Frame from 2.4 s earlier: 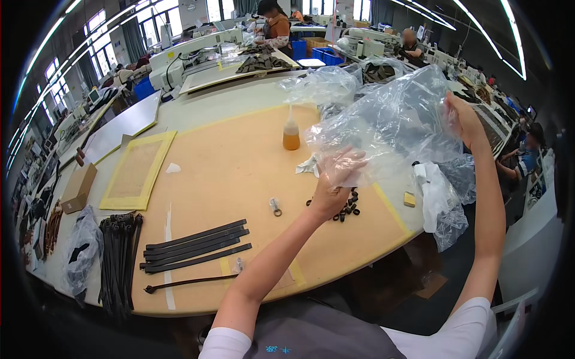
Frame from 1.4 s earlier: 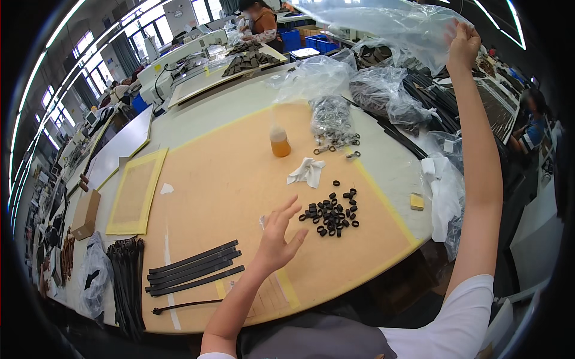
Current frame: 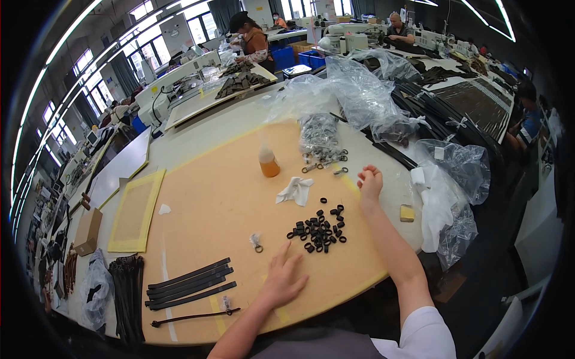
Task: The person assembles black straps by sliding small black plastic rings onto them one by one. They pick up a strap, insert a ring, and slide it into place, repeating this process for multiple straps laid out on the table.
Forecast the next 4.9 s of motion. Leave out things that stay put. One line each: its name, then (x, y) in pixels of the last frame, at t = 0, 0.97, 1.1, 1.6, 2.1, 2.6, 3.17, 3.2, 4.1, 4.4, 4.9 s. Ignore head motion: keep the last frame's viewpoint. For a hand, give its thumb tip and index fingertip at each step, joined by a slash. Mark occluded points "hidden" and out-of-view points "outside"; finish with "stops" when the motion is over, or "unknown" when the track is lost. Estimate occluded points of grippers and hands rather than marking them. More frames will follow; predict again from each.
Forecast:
pile of black plastic rings: (319, 231) (322, 231) (323, 231) (325, 230) (334, 240) (337, 238) (336, 240) (337, 240) (341, 239) (346, 238) (346, 237)
left hand: (306, 277)/(300, 256) (318, 259)/(284, 223) (320, 253)/(288, 215) (331, 249)/(309, 206) (344, 254)/(322, 217) (344, 258)/(324, 218) (342, 258)/(324, 221) (342, 258)/(324, 221) (340, 260)/(324, 222) (348, 260)/(330, 219) (353, 251)/(334, 214)
right hand: (366, 169)/(369, 163) (343, 180)/(340, 187) (344, 178)/(338, 189) (320, 203)/(312, 206) (329, 215)/(322, 216) (349, 191)/(337, 197) (349, 192)/(339, 197) (349, 192)/(339, 197) (351, 185)/(344, 193) (345, 189)/(339, 197) (332, 204)/(329, 212)

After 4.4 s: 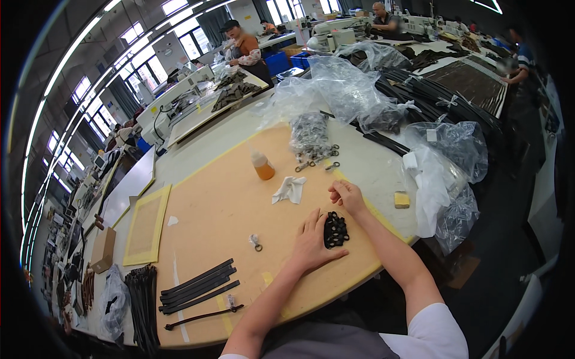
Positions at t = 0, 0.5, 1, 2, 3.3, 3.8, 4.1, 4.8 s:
left hand: (345, 252)/(322, 213) (349, 242)/(327, 208) (344, 236)/(323, 207) (343, 236)/(323, 209) (343, 237)/(322, 210) (341, 236)/(321, 211) (342, 236)/(323, 212) (341, 253)/(325, 225)
right hand: (336, 182)/(331, 191) (324, 198)/(323, 207) (320, 202)/(318, 208) (329, 194)/(326, 202) (345, 178)/(338, 190) (351, 175)/(344, 184) (350, 175)/(344, 184) (296, 151)/(299, 125)

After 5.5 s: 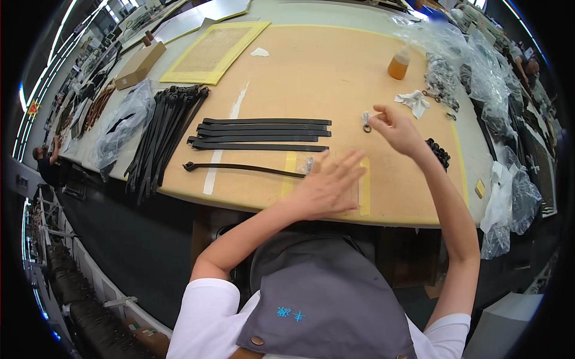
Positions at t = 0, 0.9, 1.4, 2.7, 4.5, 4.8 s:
black strap with buckle: (252, 168) (250, 168) (280, 157) (288, 150) (299, 162) (300, 163)
black strap with buckle: (261, 147) (261, 147) (270, 126) (287, 113) stops
row of flat black straps: (262, 130) (262, 130) (272, 113) (288, 100) stops
metal clasp wrapped in plastic: (309, 166) (313, 163) (341, 153) (393, 158) stops
small black plastic ring: hidden hidden hidden (419, 159) (370, 173) (364, 173)
left hand: (354, 204)/(360, 166) (256, 167)/(257, 147) (276, 130)/(273, 103) (330, 158)/(335, 145) (345, 173)/(351, 165) (346, 176)/(352, 166)
right hand: (371, 120)/(378, 106) (315, 172)/(312, 166) (346, 156)/(340, 156) (421, 169)/(423, 166) (374, 175)/(373, 166) (369, 175)/(369, 169)

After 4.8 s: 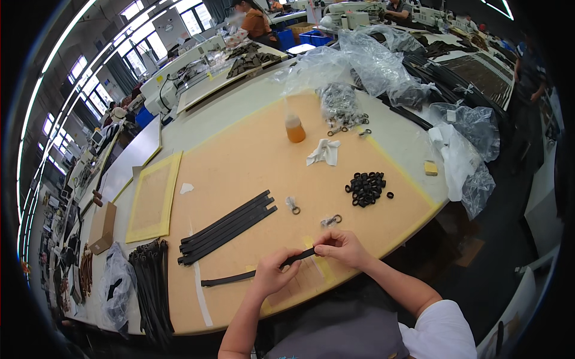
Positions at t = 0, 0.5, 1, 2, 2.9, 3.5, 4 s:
black strap with buckle: (261, 272) (262, 278) (257, 276) (254, 276) (263, 273) (254, 281) (253, 281)
metal clasp wrapped in plastic: (331, 221) (331, 221) (331, 221) (320, 223) (314, 247) (302, 249) (303, 251)
small black plastic ring: (314, 250) (299, 256) (285, 262) (281, 262) stops
left hand: (299, 263)/(300, 252) (304, 270)/(304, 255) (292, 265)/(293, 254) (294, 264)/(292, 253) (295, 264)/(292, 253) (288, 266)/(284, 254) (285, 269)/(281, 259)
right hand: (318, 250)/(315, 244) (302, 264)/(302, 253) (343, 244)/(342, 242) (322, 229)/(322, 221) (313, 253)/(319, 248) (302, 255)/(312, 251) (302, 256)/(316, 254)

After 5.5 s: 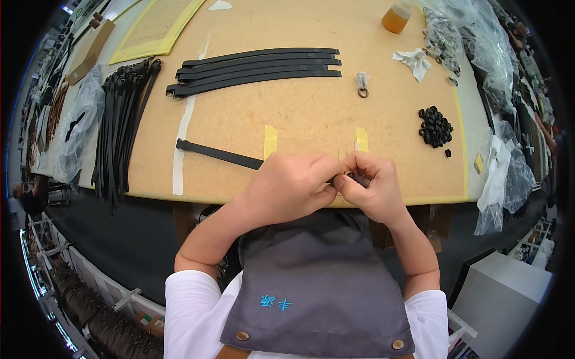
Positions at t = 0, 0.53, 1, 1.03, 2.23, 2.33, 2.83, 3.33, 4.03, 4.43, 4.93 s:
black strap with buckle: (262, 165) (259, 169) (259, 170) (259, 170) (261, 175) (262, 176) (261, 184) (264, 186) (263, 175) (263, 171) (256, 175)
left hand: (326, 186)/(330, 176) (327, 186)/(328, 172) (328, 188)/(329, 173) (328, 188)/(329, 173) (317, 204)/(324, 194) (319, 204)/(324, 196) (318, 215)/(316, 200) (314, 216)/(313, 200) (330, 208)/(338, 186) (330, 206)/(339, 184) (317, 205)/(328, 185)
right hand: (334, 180)/(339, 180) (342, 179)/(342, 183) (341, 180)/(342, 183) (341, 180)/(342, 184) (326, 199)/(326, 202) (325, 202)/(325, 206) (322, 201)/(325, 217) (329, 209)/(330, 220) (342, 197)/(332, 196) (336, 188)/(320, 176) (321, 197)/(307, 188)

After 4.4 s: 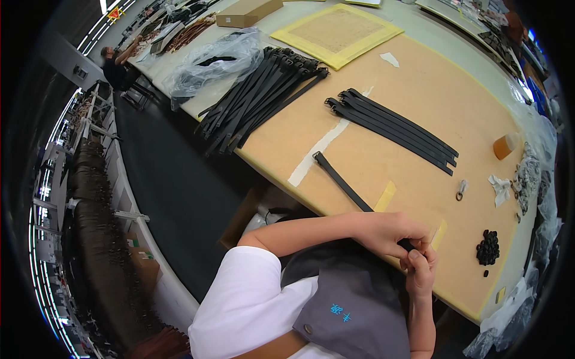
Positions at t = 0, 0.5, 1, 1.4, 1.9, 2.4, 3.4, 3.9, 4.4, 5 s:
black strap with buckle: (370, 211) (366, 211) (375, 217) (383, 222) (403, 226) (420, 172) (425, 118) stops
black strap with buckle: (395, 139) (395, 139) (395, 139) (395, 139) (395, 139) (395, 139) (385, 164) (387, 176) (392, 188) (391, 186)
metal clasp wrapped in plastic: hidden hidden hidden hidden hidden (477, 206) (467, 149) stops
metal clasp wrapped in plastic: (462, 190) (462, 190) (462, 190) (462, 190) (462, 190) (462, 190) (464, 207) (456, 235) (449, 249) (450, 248)
small black plastic ring: hidden hidden hidden hidden (415, 236) (438, 182) (439, 129) stops
left hand: (407, 262)/(421, 250) (396, 257)/(411, 247) (390, 255)/(398, 242) (397, 259)/(406, 246) (374, 209)/(381, 195) (384, 150)/(388, 140) (419, 193)/(426, 184) (417, 210)/(418, 201) (426, 221)/(431, 212) (427, 218)/(433, 209)
right hand: (413, 253)/(406, 239) (402, 253)/(396, 241) (406, 255)/(402, 266) (409, 259)/(406, 266) (433, 253)/(434, 254) (459, 198)/(458, 197) (466, 213)/(463, 207) (462, 230)/(456, 228) (455, 246)/(458, 243) (475, 227)/(474, 228)

